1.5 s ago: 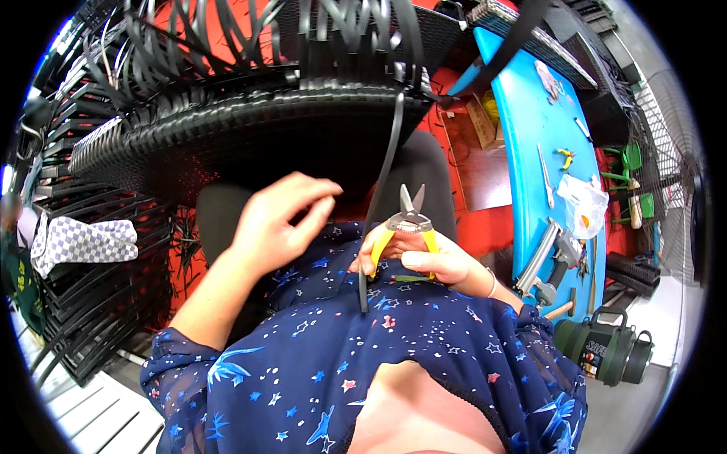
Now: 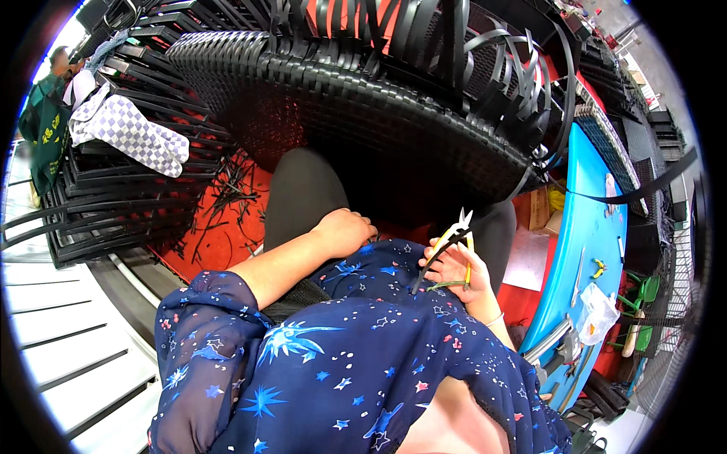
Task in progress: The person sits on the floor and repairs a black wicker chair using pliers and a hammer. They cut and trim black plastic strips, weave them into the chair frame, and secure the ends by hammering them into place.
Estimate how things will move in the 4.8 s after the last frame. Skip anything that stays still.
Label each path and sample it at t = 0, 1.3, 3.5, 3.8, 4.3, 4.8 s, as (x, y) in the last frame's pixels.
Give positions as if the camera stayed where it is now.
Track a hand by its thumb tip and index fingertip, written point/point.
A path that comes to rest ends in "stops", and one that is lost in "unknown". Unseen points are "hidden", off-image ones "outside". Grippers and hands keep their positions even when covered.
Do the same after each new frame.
yellow-handled cutting pliers: (458, 235) (455, 234) (514, 218) (508, 209) (499, 198) (500, 198)
black wicker chair panel: (358, 119) (358, 119) (361, 137) (341, 143) (348, 128) (349, 141)
black plastic strip: (500, 204) (488, 221) (456, 231) stops
long black plastic strip: (630, 195) (630, 195) (630, 195) (630, 195) (630, 195) (529, 302)
left hand: (363, 241)/(367, 237) (361, 241)/(370, 235) (317, 109)/(322, 93) (465, 191)/(498, 180) (500, 184)/(523, 184) (521, 200)/(533, 183)
right hand: (460, 243)/(432, 242) (452, 245)/(426, 242) (497, 202)/(508, 189) (488, 200)/(500, 188) stops

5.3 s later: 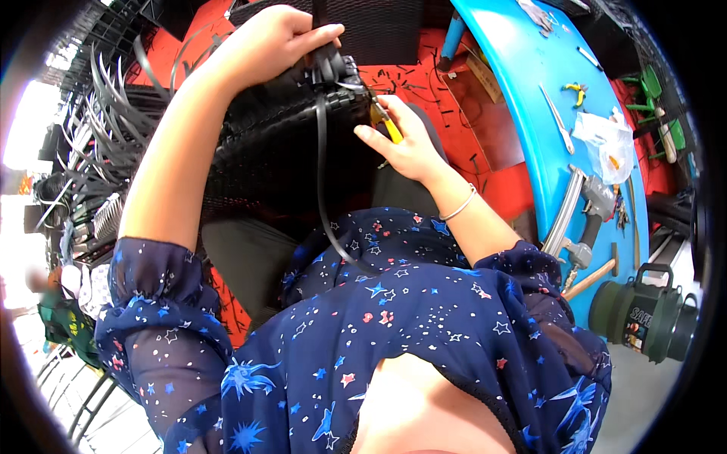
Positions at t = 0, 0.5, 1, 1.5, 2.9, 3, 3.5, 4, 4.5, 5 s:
yellow-handled cutting pliers: (384, 117) (434, 116) (403, 91) (406, 77) (361, 54) (359, 55) (354, 48) (353, 73) (343, 82) (345, 79)
black wicker chair panel: (250, 148) (286, 148) (300, 146) (308, 137) (264, 148) (262, 148) (252, 154) (258, 183) (258, 182) (227, 181)
long black plastic strip: (320, 16) (344, 26) (365, 37) (372, 18) (312, 15) (310, 17) (246, 30) (238, 49) (245, 63) (226, 67)
left hand: (340, 33)/(329, 40) (355, 47)/(328, 64) (361, 28)/(350, 52) (364, 21)/(347, 38) (338, 36)/(330, 46) (331, 38)/(315, 34) (239, 154)/(179, 135) (328, 100)/(329, 86) (314, 89)/(310, 82) (298, 114)/(291, 101)
right hand: (357, 134)/(368, 108) (415, 137)/(425, 104) (419, 121)/(439, 64) (408, 99)/(445, 73) (347, 97)/(361, 66) (343, 98)/(356, 66) (342, 81)/(335, 63) (341, 118)/(334, 79) (328, 120)/(330, 81) (324, 111)/(330, 77)

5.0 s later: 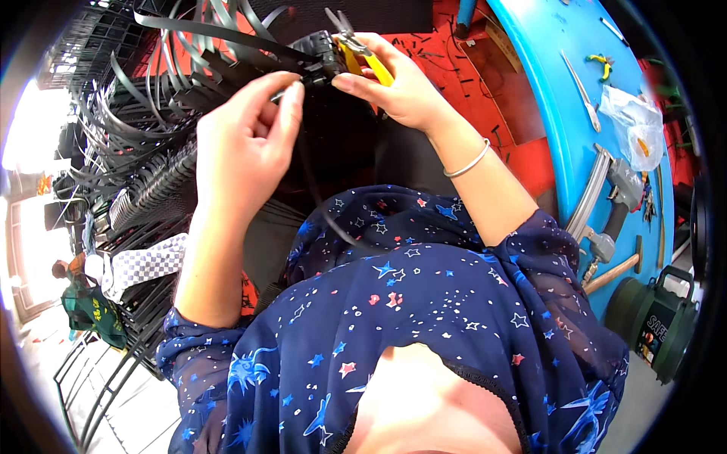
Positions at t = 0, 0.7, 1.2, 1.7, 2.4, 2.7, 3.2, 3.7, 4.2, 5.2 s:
yellow-handled cutting pliers: (354, 47) (346, 47) (357, 50) (351, 59) (360, 52) (358, 46) (370, 36) (438, 51) (399, 52) (387, 54)
black wicker chair panel: (233, 153) (214, 145) (218, 170) (213, 166) (222, 167) (221, 161) (219, 158) (241, 155) (255, 144) (264, 144)
long black plastic strip: (222, 34) (222, 34) (270, 18) (186, 70) (258, 30) (253, 28) hidden hidden hidden hidden
left hand: (303, 94)/(294, 78) (311, 130)/(287, 75) (317, 103)/(315, 80) (296, 96)/(309, 74) (309, 86)/(319, 76) (327, 138)/(328, 116) (307, 71)/(297, 45) (323, 66)/(318, 51) (337, 54)/(334, 47) (335, 44)/(337, 38)
right hand: (333, 85)/(337, 43) (325, 87)/(328, 44) (332, 83)/(335, 46) (329, 87)/(331, 46) (339, 82)/(342, 44) (340, 75)/(342, 40) (352, 69)/(351, 36) (415, 73)/(420, 52) (401, 86)/(427, 43) (394, 75)/(431, 54)

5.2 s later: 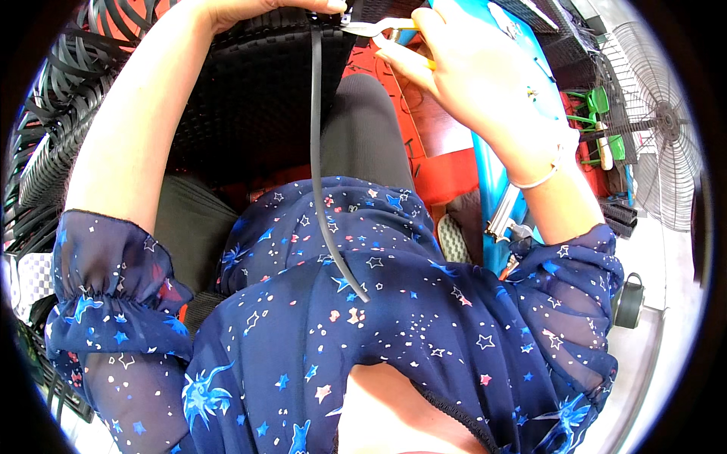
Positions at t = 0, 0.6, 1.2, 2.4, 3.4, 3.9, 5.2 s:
yellow-handled cutting pliers: (390, 31) (379, 22) (378, 12) (399, 8) outside (325, 3) (260, 7)
black wicker chair panel: (222, 96) (215, 91) (220, 88) (211, 90) (200, 108) (186, 127) (142, 157)
black plastic strip: (316, 168) (316, 168) (316, 168) (316, 168) (311, 172) (265, 153) (211, 172)
left hand: (332, 14)/(332, 12) (327, 2)/outside outside outside (298, 62)/(299, 37) (264, 79)/(277, 39) (225, 102)/(210, 84)
right hand: (389, 50)/(430, 41) (370, 43)/(416, 35) (369, 32)/(406, 21) (369, 28)/(403, 10) (314, 16)/(330, 7) (288, 15)/(311, 9) (231, 30)/(266, 10)

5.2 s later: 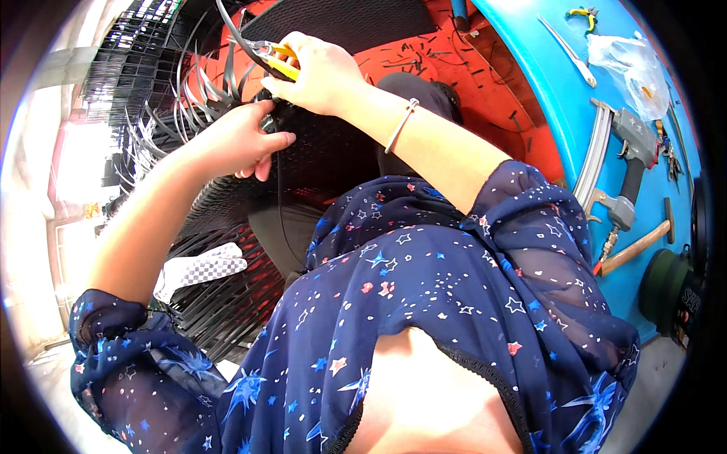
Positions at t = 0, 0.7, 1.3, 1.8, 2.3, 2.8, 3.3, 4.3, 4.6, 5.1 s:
yellow-handled cutting pliers: (276, 57) (280, 49) (313, 39) (332, 48) (332, 42) (374, 87) (359, 68) (358, 64) stops
black wicker chair panel: (250, 182) (247, 183) (252, 183) (257, 179) (271, 162) (273, 142) (277, 142) stops
left hand: (289, 138)/(276, 122) (256, 116)/(271, 106) (271, 104)/(293, 95) (301, 127)/(314, 102) (306, 97)/(303, 85) (306, 77)/(305, 77) (316, 70)/(313, 71) (329, 67)/(326, 71) (321, 68)/(321, 71) (317, 57)/(313, 68)
right hand: (266, 85)/(284, 54) (265, 82)/(285, 51) (282, 68)/(305, 37) (302, 80)/(317, 45) (307, 70)/(325, 41) (379, 101)/(392, 62) (372, 88)/(388, 60) (354, 82)/(383, 62) stops

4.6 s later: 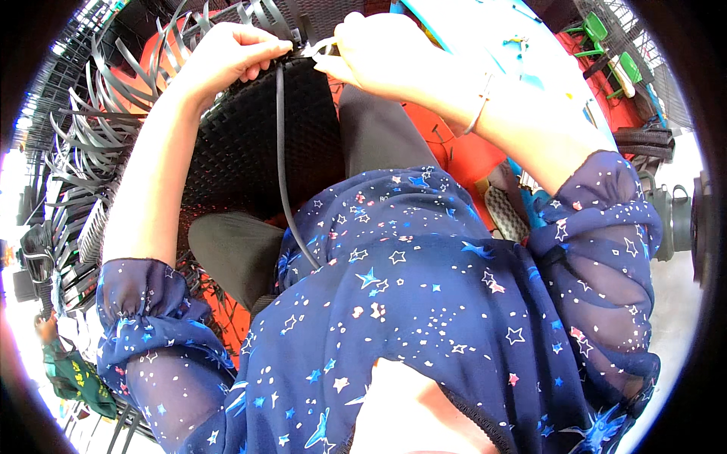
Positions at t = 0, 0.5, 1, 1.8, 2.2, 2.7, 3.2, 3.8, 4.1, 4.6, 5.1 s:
yellow-handled cutting pliers: (325, 48) (331, 46) (321, 44) (309, 11) (307, 23) (306, 32) (321, 23) outside outside outside outside
black wicker chair panel: (227, 136) (223, 136) (224, 133) (195, 118) (200, 123) (206, 131) (205, 132) (195, 128) (200, 145) (193, 135) (200, 143)
black plastic strip: (281, 170) (281, 170) (281, 170) (281, 170) (281, 170) (281, 170) (281, 170) (281, 170) (290, 198) outside hidden
left hand: (286, 49)/(283, 54) (284, 36)/(274, 49) (266, 13)/(259, 25) (246, 19)/(243, 5) (251, 24)/(252, 14) (254, 34)/(258, 21) outside (195, 52)/(190, 0) (251, 78)/(264, 47) outside (206, 103)/(202, 80)
right hand: (319, 64)/(354, 47) (325, 65)/(361, 46) (319, 64)/(342, 57) (301, 33)/(339, 15) (304, 44)/(331, 32) (306, 54)/(337, 26) (325, 46)/(355, 28) (296, 13)/(303, 1) (309, 22)/(305, 15) (258, 38)/outside (247, 11)/outside

